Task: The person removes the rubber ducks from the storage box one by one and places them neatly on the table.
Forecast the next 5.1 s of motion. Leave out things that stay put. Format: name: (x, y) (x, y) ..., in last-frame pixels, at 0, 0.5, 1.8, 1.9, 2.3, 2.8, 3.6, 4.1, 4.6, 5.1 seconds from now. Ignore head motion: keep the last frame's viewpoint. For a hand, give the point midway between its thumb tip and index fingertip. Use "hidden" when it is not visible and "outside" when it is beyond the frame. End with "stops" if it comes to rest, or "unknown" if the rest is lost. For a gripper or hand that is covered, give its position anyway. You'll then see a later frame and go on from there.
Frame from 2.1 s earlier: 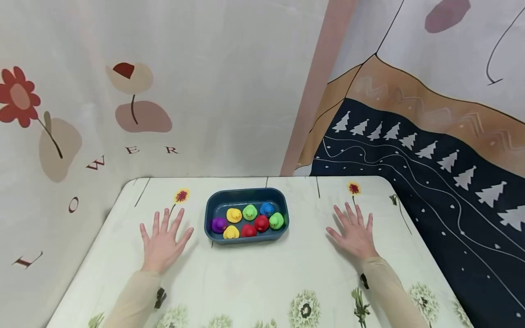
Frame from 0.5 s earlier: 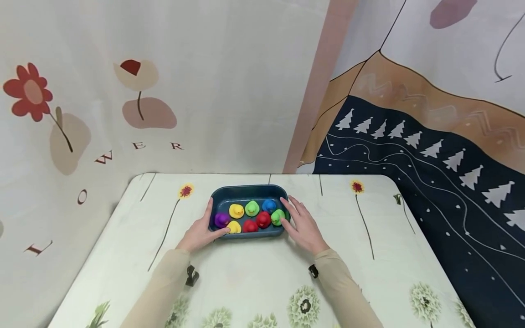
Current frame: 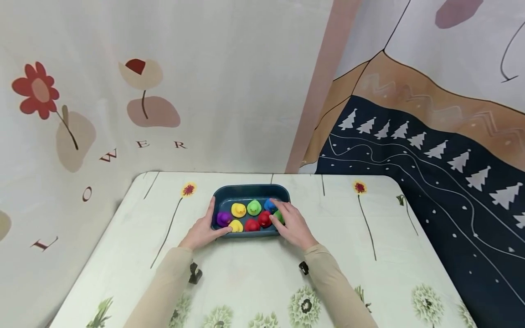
green rubber duck: (279, 216) (278, 217) (280, 216) (282, 215) (283, 217) (293, 214) (307, 217) (313, 215) (313, 207) (309, 202)
right hand: (263, 209) (264, 218) (271, 215) (273, 214) (276, 216) (286, 215) (302, 215) (308, 213) (308, 205) (304, 198)

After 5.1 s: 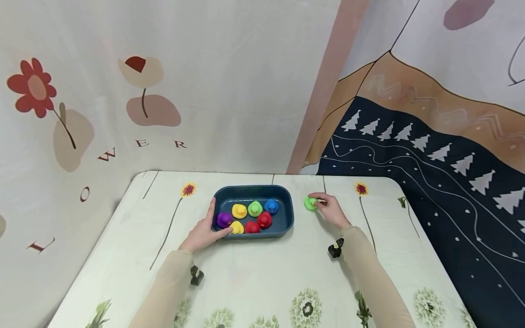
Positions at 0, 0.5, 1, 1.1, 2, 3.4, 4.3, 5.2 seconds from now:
right hand: (306, 199) (307, 198) (308, 196) (309, 196) (297, 198) (263, 210) (251, 216) (249, 220)

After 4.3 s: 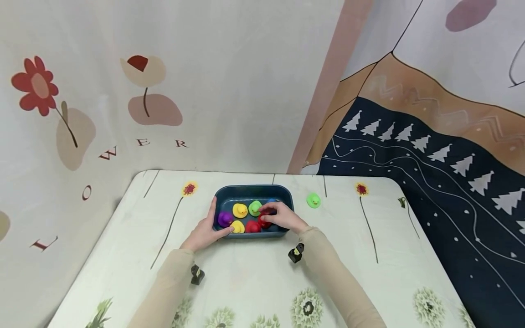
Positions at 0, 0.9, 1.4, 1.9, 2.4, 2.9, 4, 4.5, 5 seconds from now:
red rubber duck: (264, 220) (263, 218) (263, 216) (265, 214) (269, 212) (276, 208) (300, 206) (312, 211) (320, 215)
right hand: (252, 216) (251, 219) (251, 214) (254, 210) (260, 209) (269, 203) (294, 202) (306, 206) (314, 211)

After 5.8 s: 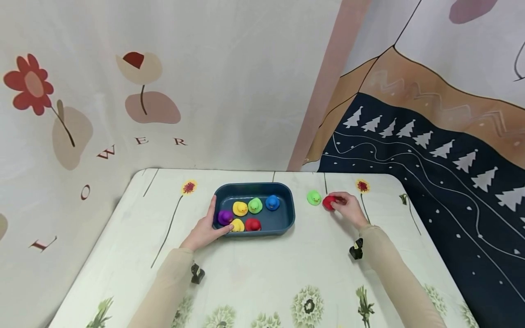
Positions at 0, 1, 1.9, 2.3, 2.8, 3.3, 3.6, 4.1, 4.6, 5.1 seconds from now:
right hand: (325, 199) (326, 198) (326, 196) (315, 197) (300, 202) (284, 211) (273, 214) (258, 218) (255, 210) (260, 200)

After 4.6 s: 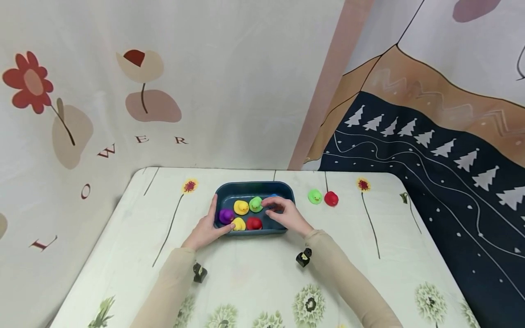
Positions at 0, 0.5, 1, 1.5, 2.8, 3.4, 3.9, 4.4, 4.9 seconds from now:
blue rubber duck: (273, 198) (273, 199) (271, 201) (268, 202) (266, 203) (274, 206) (282, 209) (292, 208) (304, 209)
right hand: (257, 209) (261, 199) (259, 199) (259, 202) (257, 201) (268, 203) (275, 205) (286, 205) (298, 207)

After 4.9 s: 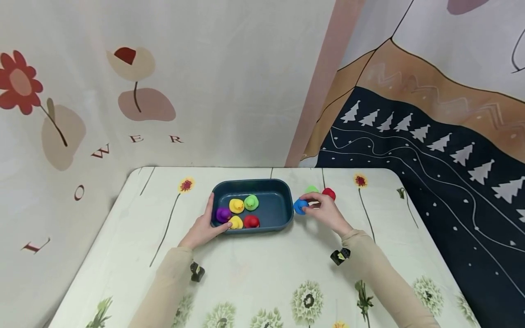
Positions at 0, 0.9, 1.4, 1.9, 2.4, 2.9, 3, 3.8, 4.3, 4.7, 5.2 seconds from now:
blue rubber duck: (301, 207) (325, 216) (337, 212) (343, 206) (345, 198) stops
right hand: (295, 204) (319, 212) (332, 208) (339, 202) (342, 196) (341, 194) (341, 194) (345, 191) (341, 190) (330, 192) (314, 197)

